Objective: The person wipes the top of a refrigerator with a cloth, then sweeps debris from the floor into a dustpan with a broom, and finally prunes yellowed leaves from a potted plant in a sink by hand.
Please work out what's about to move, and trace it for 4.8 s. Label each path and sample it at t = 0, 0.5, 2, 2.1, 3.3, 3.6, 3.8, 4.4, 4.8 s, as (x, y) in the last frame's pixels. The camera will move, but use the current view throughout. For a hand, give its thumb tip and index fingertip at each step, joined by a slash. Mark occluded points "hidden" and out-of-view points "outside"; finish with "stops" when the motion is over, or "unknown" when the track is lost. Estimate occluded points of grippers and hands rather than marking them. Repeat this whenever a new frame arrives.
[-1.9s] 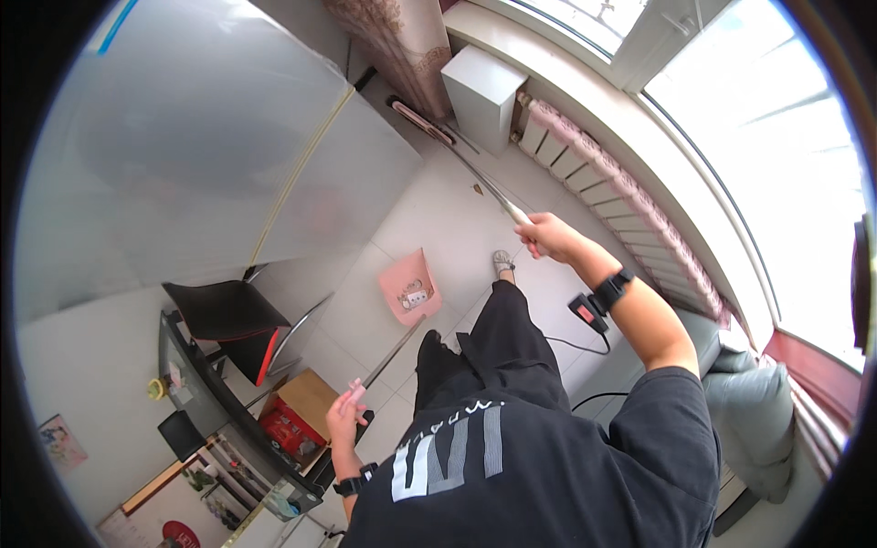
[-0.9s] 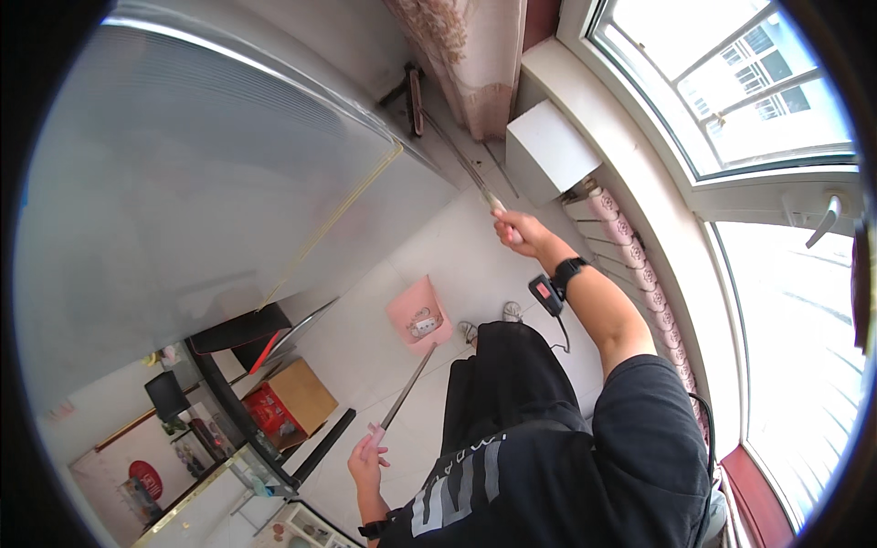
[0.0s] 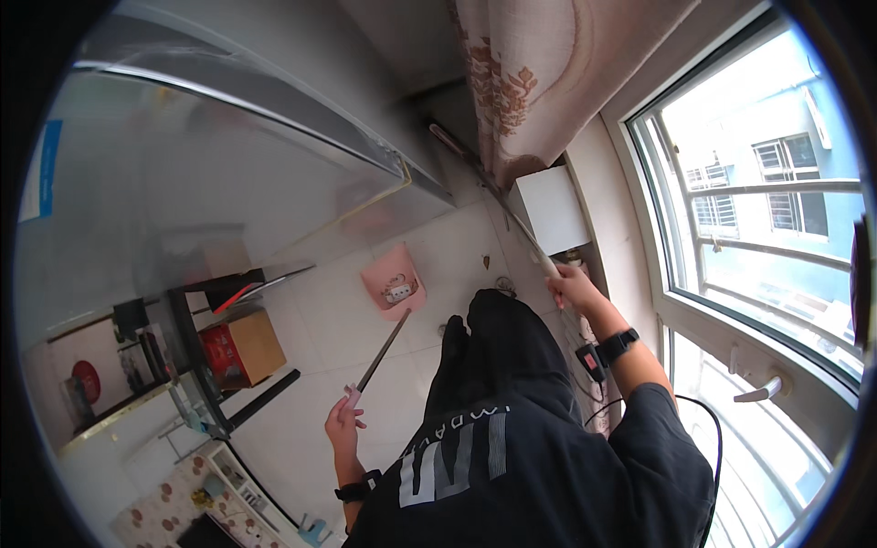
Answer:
pink broom with black bristles: (459, 151) (441, 104) (429, 282) (424, 296) (472, 307) (480, 309) (486, 258) (487, 281) (499, 304)
pink long-handled dustpan: (393, 282) (398, 302) (379, 351) (379, 355) (411, 366) (413, 364) (416, 361) (426, 359) (414, 359)
left hand: (349, 409)/(347, 399) (382, 432)/(380, 423) (361, 439)/(358, 429) (362, 440)/(359, 430) (373, 454)/(370, 444) (372, 454)/(369, 444) (372, 456)/(369, 445) (375, 454)/(372, 443) (361, 436)/(359, 426)
right hand: (547, 280)/(550, 284) (497, 173)/(500, 177) (496, 338)/(499, 339) (495, 346)/(498, 347) (580, 365)/(580, 359) (590, 377)/(587, 360) (587, 317)/(579, 306) (570, 340)/(569, 340) (581, 421)/(586, 404)

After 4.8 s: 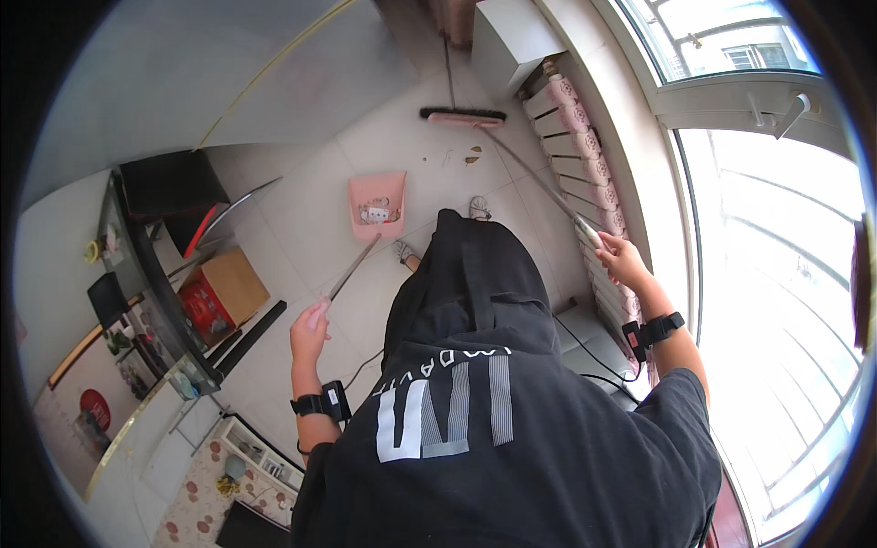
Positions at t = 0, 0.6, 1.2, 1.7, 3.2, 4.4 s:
pink broom with black bristles: (465, 118) (393, 193) (408, 183) (294, 261) (222, 258) (198, 211)
pink long-handled dustpan: (377, 205) (331, 228) (307, 250) (303, 259) (264, 320) (241, 297)
left hand: (324, 316)/(322, 305) (288, 295)/(291, 282) (266, 308)/(269, 296) (271, 311)/(273, 300) (287, 380)/(287, 374) (273, 379)/(272, 373)
right hand: (597, 253)/(598, 233) (468, 309)/(471, 307) (444, 300)/(452, 296) (393, 347)/(399, 338) (288, 265)/(295, 261) (223, 177)/(231, 173)

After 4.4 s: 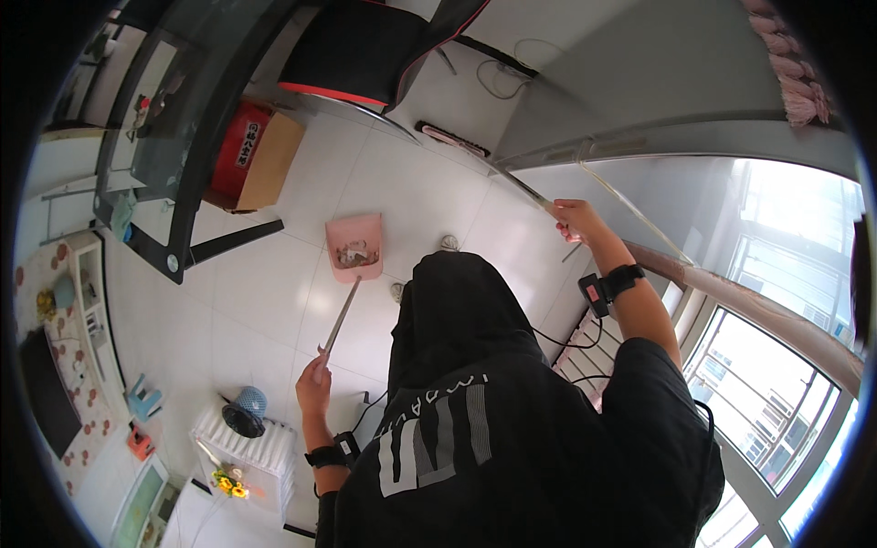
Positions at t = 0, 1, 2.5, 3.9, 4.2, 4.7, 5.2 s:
pink broom with black bristles: (454, 141) (459, 157) (481, 276) (340, 235) (297, 213) (343, 294) (264, 305)
pink long-handled dustpan: (355, 247) (371, 258) (360, 315) (310, 343) (310, 340) (317, 363) (322, 375)
left hand: (326, 371)/(323, 360) (334, 374)/(330, 362) (298, 371)/(300, 358) (287, 420)/(283, 409) (295, 432)/(289, 422) (305, 447)/(301, 436) (319, 468)/(313, 459)
right hand: (553, 209)/(550, 208) (554, 250)/(554, 246) (465, 370)/(470, 369) (458, 323)/(459, 310) (376, 268)/(382, 270) (479, 322)/(480, 311) (352, 312)/(355, 305)

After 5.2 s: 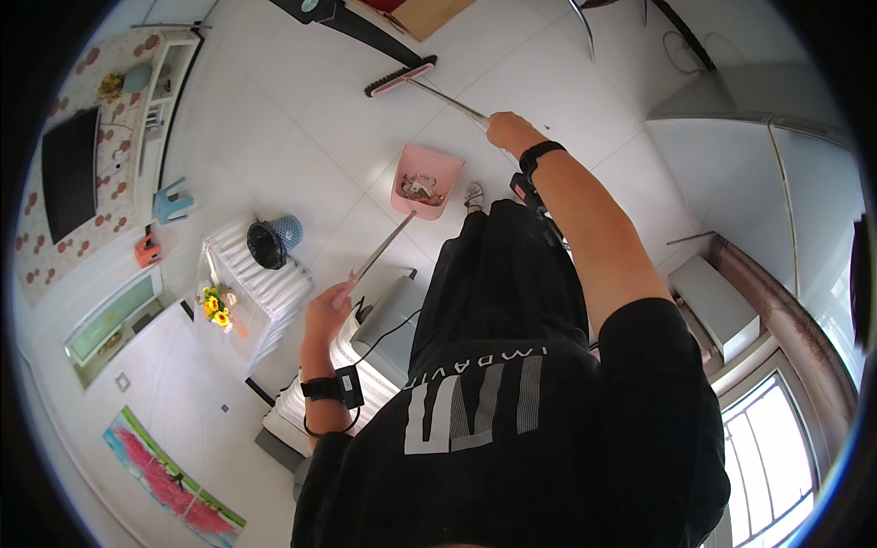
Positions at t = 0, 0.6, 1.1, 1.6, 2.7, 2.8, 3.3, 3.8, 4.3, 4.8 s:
pink broom with black bristles: (401, 77) (536, 133) (588, 163) (455, 210) (395, 226) (395, 209) (398, 152) (273, 204) (189, 116) (162, 73)
pink long-handled dustpan: (425, 182) (452, 179) (467, 170) (463, 177) (422, 193) (411, 190) (380, 198) (372, 191) (284, 161) (226, 102)
left hand: (348, 299)/(348, 284) (362, 265)/(366, 251) (388, 227)/(395, 216) (385, 228)/(390, 218) (340, 267)/(343, 258) (331, 272)/(335, 262) (306, 284)/(307, 274) (284, 277)/(289, 274) (216, 250)/(219, 247) (155, 168)/(158, 164)
right hand: (502, 132)/(504, 131) (663, 275)/(667, 257) (566, 279)/(571, 281) (547, 345)/(542, 339) (521, 342)/(526, 329) (520, 333)/(528, 318) (466, 245)/(478, 251) (387, 256)/(401, 248) (240, 120)/(247, 120) (182, 55)/(188, 56)

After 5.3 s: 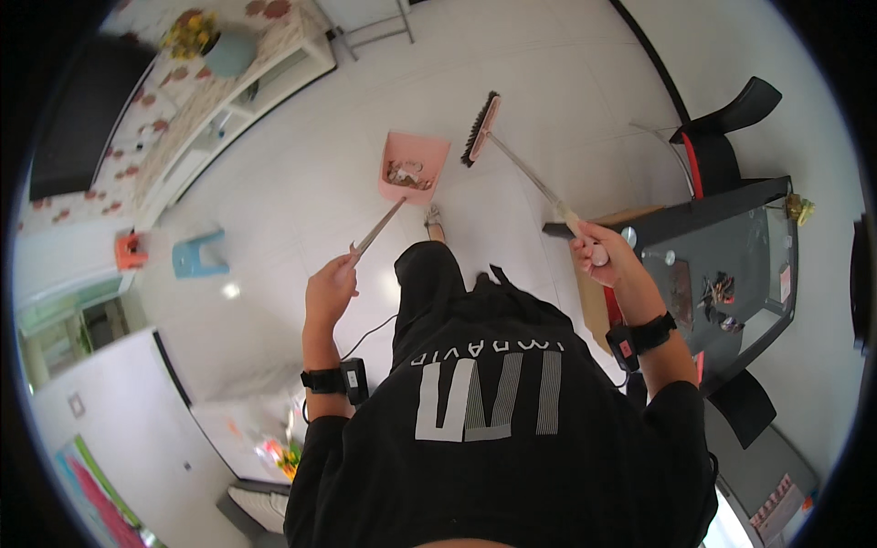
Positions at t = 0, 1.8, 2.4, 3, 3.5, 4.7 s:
pink broom with black bristles: (482, 130) outside outside outside outside outside
pink long-handled dustpan: (412, 167) (617, 2) stops
left hand: (353, 268)/(352, 259) outside outside outside outside outside
right hand: (583, 220)/(580, 229) (713, 5)/outside (705, 3)/outside outside outside (714, 29)/(709, 29)

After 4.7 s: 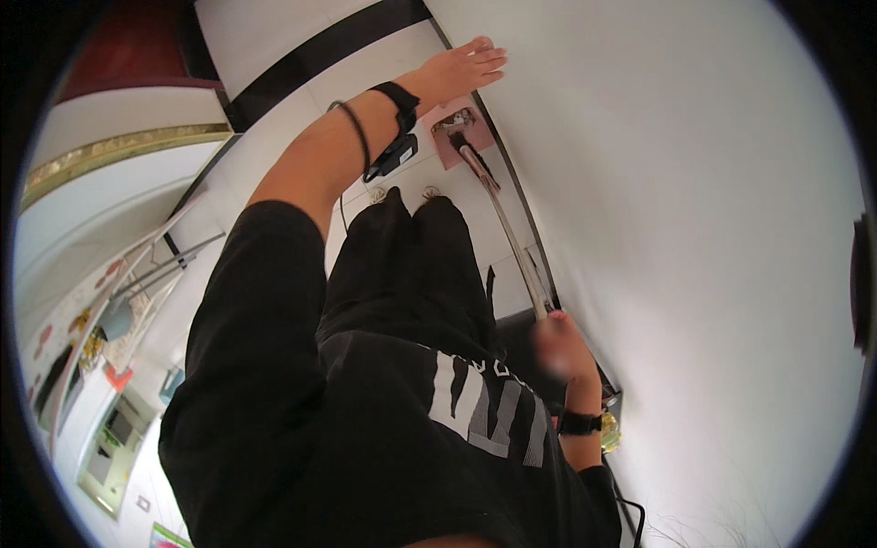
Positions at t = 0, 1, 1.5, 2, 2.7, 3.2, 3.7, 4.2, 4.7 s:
pink broom with black bristles: (474, 162) (463, 195) (306, 323) (187, 399) (197, 434) (200, 442) (208, 464) (221, 467) (182, 452)
pink long-handled dustpan: (459, 132) (432, 133) (259, 301) (208, 416) (235, 478) (243, 497) (262, 507) (267, 502) (242, 484)
left hand: (469, 78)/(499, 71) (296, 232)/(297, 226) (324, 490)/(328, 489) (262, 519)/(276, 518) (259, 533)/(268, 531) (260, 533)/(263, 533) (265, 522)/(261, 518) stops
right hand: (540, 338)/(546, 317) (543, 333)/(547, 326) (503, 385)/(498, 346) (172, 389)/(171, 380) (161, 413)/(162, 409) (167, 435)/(167, 434) (178, 474)/(177, 473) (192, 493)/(192, 490) (195, 483)/(197, 482)

